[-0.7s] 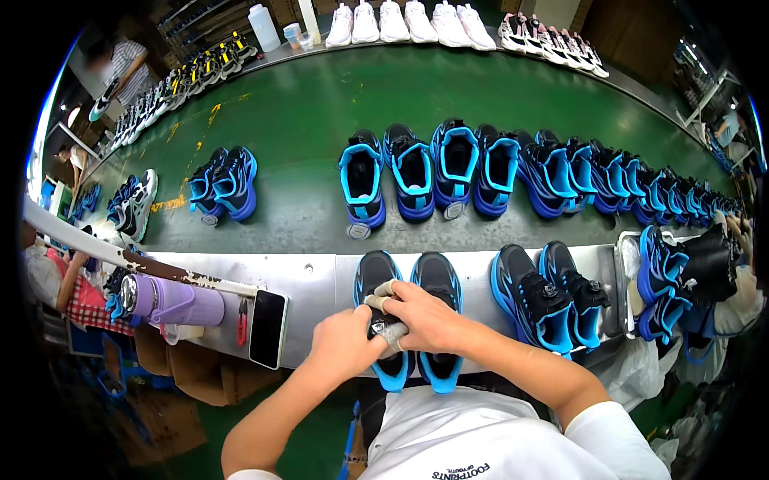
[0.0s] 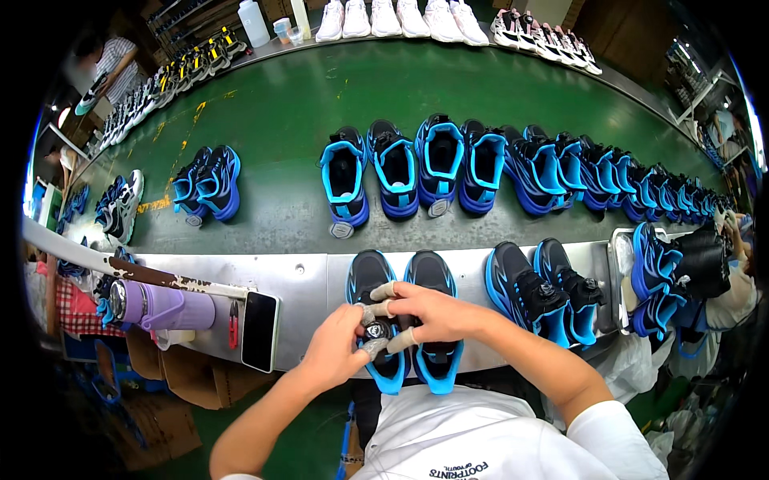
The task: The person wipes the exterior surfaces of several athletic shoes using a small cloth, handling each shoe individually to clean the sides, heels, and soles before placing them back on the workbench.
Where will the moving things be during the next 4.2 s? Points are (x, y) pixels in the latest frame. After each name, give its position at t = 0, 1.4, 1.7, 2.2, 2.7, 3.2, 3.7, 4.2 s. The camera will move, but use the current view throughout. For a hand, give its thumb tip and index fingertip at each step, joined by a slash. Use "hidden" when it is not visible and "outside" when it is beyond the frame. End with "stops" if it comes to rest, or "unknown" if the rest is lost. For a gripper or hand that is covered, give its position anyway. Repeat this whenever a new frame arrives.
black and blue sneaker: (376, 318) (261, 274) (247, 182) stops
black and blue sneaker: (434, 317) (317, 268) (292, 163) stops
black and blue sneaker: (345, 178) (345, 178) (345, 178) (391, 302) (415, 332) (418, 326) (419, 320) (426, 328)
black and blue sneaker: (394, 170) (394, 170) (394, 170) (448, 275) (470, 312) (479, 310) (488, 309) (496, 316)
left hand: (373, 347)/(364, 326) (326, 331)/(301, 303) (335, 209)/(328, 183) (415, 376)/(409, 364) (405, 348)/(410, 322) (413, 355)/(426, 332) (437, 367)/(436, 341) (450, 350)/(444, 338)
right hand: (395, 340)/(378, 311) (465, 292)/(456, 274) (413, 233)/(401, 196) (478, 343)/(453, 327) (470, 331)/(449, 308) (479, 348)/(462, 321) (474, 371)/(473, 330) (492, 346)/(479, 334)

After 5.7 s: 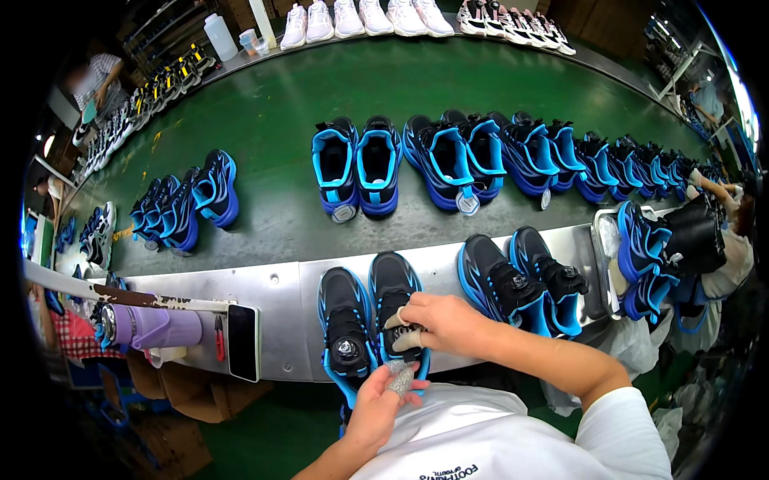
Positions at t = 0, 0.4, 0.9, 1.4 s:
black and blue sneaker: (398, 318) (404, 312) (410, 311) (415, 308)
left hand: (408, 377)/(414, 366) (415, 364)/(421, 348) (419, 362)/(425, 346) (427, 358)/(433, 346)
right hand: (407, 344)/(387, 325) (414, 347)/(395, 328) (416, 342)/(402, 326) (424, 338)/(407, 323)

